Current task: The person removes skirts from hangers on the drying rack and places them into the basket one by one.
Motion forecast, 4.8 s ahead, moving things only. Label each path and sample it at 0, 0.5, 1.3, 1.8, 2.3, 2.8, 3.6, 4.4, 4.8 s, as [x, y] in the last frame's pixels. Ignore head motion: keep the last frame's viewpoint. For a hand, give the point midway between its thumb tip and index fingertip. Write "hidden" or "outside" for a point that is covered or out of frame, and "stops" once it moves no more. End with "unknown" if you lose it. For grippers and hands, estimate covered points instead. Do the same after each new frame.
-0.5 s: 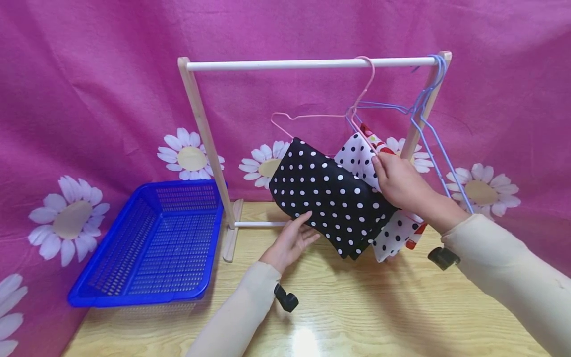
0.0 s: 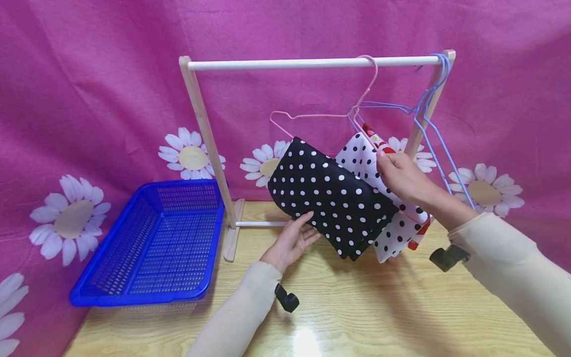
black skirt with white polka dots: [331, 196] [333, 196] [328, 196] [324, 198] [320, 201] [320, 204] [320, 207] [318, 211] [316, 213]
pink wire hanger: [355, 111] [356, 110] [353, 111] [343, 111] [340, 112] [340, 111] [339, 111] [333, 111] [332, 111]
left hand: [315, 212] [314, 212] [312, 214] [312, 215] [306, 210] [306, 214] [308, 220] [310, 227] [310, 231]
right hand: [381, 166] [380, 164] [379, 165] [372, 162] [368, 162] [368, 163] [369, 162] [365, 160] [364, 159]

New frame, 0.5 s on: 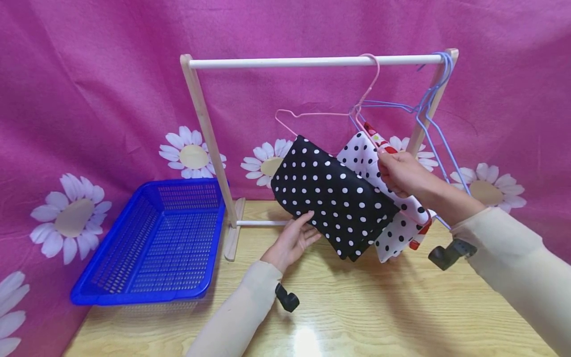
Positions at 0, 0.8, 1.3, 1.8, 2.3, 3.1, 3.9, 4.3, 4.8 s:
black skirt with white polka dots: [334, 195] [329, 196] [325, 198] [321, 200] [322, 203] [321, 206] [319, 210] [318, 212] [314, 214]
pink wire hanger: [358, 109] [355, 110] [344, 110] [342, 111] [342, 110] [340, 110] [334, 110] stops
left hand: [315, 211] [313, 213] [313, 215] [307, 210] [307, 213] [309, 220] [311, 226] stops
right hand: [382, 164] [380, 164] [374, 162] [370, 162] [369, 162] [370, 162] [367, 160] stops

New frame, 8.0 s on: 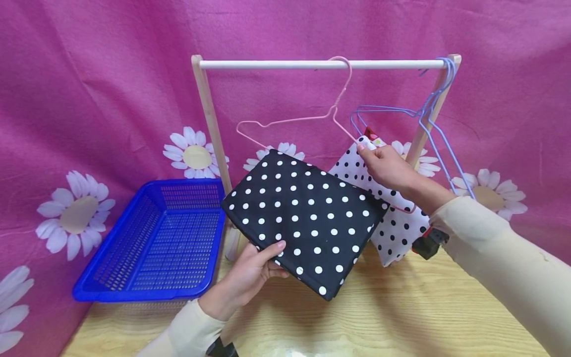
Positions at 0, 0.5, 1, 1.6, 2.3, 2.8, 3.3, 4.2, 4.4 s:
black skirt with white polka dots: [302, 219] [298, 220] [296, 221] [293, 225] [292, 227] [287, 226] [284, 224] [290, 231] [287, 230]
left hand: [290, 237] [283, 242] [278, 244] [275, 250] [271, 254] [259, 248] [254, 247] [261, 264] [256, 262]

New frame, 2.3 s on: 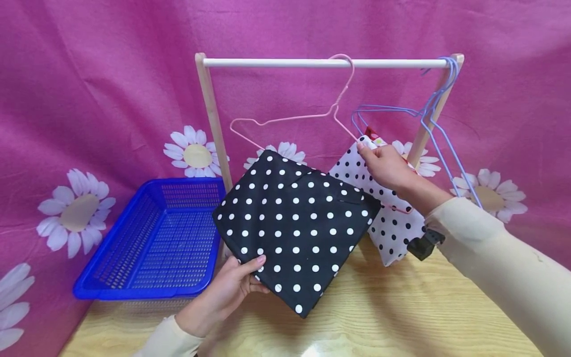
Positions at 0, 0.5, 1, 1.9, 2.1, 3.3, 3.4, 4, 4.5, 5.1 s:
black skirt with white polka dots: [294, 226] [288, 225] [286, 223] [292, 230] [289, 229] [284, 224] [285, 225] [288, 228] [282, 225] [277, 220]
left hand: [273, 253] [260, 247] [255, 246] [262, 263] [257, 261] [238, 250] [238, 253] [243, 266] [226, 251] [213, 243]

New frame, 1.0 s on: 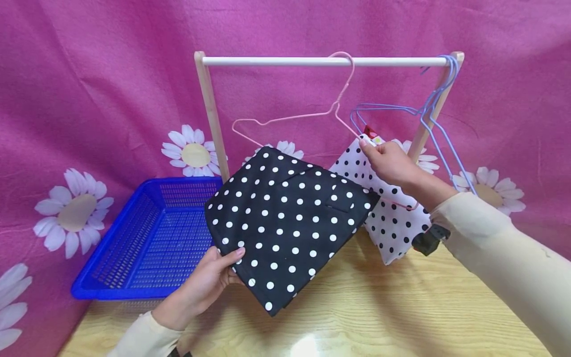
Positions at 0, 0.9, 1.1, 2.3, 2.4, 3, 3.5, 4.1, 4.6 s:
black skirt with white polka dots: [285, 223] [291, 230] [287, 229] [283, 224] [283, 225] [287, 228] [281, 225] [275, 220] [263, 229]
left hand: [254, 246] [261, 263] [256, 261] [236, 250] [237, 253] [242, 266] [225, 252] [212, 244] [202, 225]

